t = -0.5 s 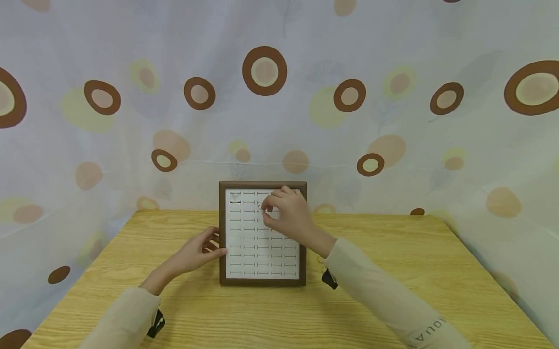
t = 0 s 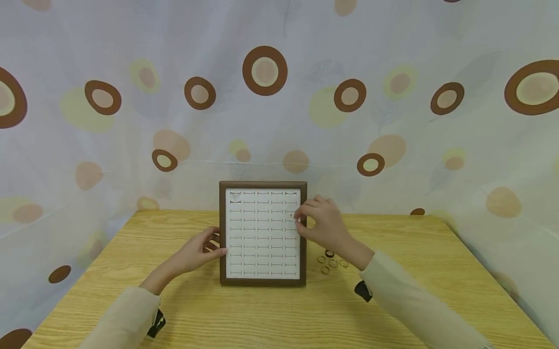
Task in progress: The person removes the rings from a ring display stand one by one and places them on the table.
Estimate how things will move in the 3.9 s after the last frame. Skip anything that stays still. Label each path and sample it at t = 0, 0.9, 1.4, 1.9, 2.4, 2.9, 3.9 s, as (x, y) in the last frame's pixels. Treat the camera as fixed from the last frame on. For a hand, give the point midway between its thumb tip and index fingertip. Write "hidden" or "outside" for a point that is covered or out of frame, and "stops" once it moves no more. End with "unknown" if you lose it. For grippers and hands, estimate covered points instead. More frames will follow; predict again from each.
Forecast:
silver ring with pale ornament: (292, 216) (333, 258) (336, 273) stops
right hand: (302, 219) (340, 256) (341, 271) (342, 272) (343, 271) (340, 258) (320, 216)

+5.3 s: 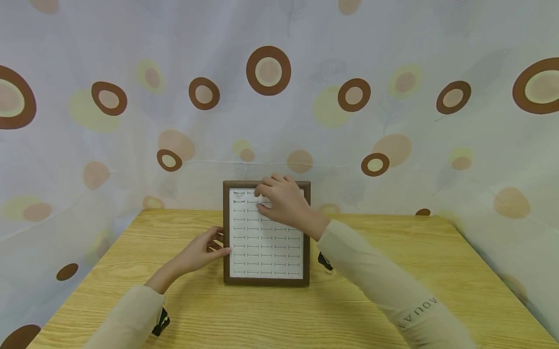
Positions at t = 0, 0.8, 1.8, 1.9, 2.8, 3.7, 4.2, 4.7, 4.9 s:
silver crown-shaped ring: (239, 196) (239, 196) (239, 194) (239, 194) (240, 193) (262, 198) (302, 214) (338, 234) (346, 242)
right hand: (264, 199) (247, 193) (246, 191) (246, 191) (246, 191) (269, 197) (306, 213) (342, 231) (350, 239)

